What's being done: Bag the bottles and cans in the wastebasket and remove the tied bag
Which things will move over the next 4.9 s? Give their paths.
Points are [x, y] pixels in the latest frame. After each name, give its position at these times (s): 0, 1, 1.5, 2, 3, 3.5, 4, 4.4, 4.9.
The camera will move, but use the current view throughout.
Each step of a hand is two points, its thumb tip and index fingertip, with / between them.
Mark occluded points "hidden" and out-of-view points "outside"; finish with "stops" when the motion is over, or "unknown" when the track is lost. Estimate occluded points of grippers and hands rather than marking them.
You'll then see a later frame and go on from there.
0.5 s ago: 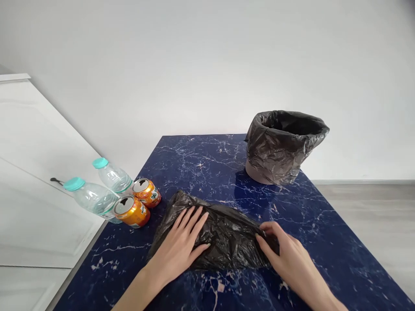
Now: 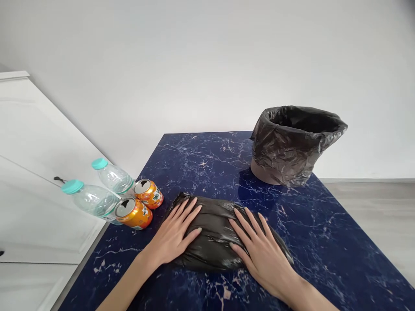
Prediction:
folded black trash bag: [219, 233] [222, 246] [221, 283] [262, 296] [248, 241] [310, 233] [341, 250] [360, 273] [363, 309]
wastebasket lined with black bag: [292, 147] [292, 147] [292, 147] [292, 147] [292, 147] [292, 147] [292, 147] [292, 147] [280, 151]
left hand: [199, 231]/[204, 207] [191, 271]/[194, 261] outside outside/[223, 260] [232, 228]/[238, 209] [221, 216]/[221, 203] [223, 220]/[223, 210] [220, 218]/[220, 210] [219, 221]/[220, 213]
right hand: [232, 246]/[228, 218] [236, 272]/[226, 238] outside [282, 286]/[261, 253] [231, 234]/[235, 210] [291, 223]/[297, 207] [309, 237]/[312, 218] [302, 236]/[316, 216] [293, 141]/[296, 129]

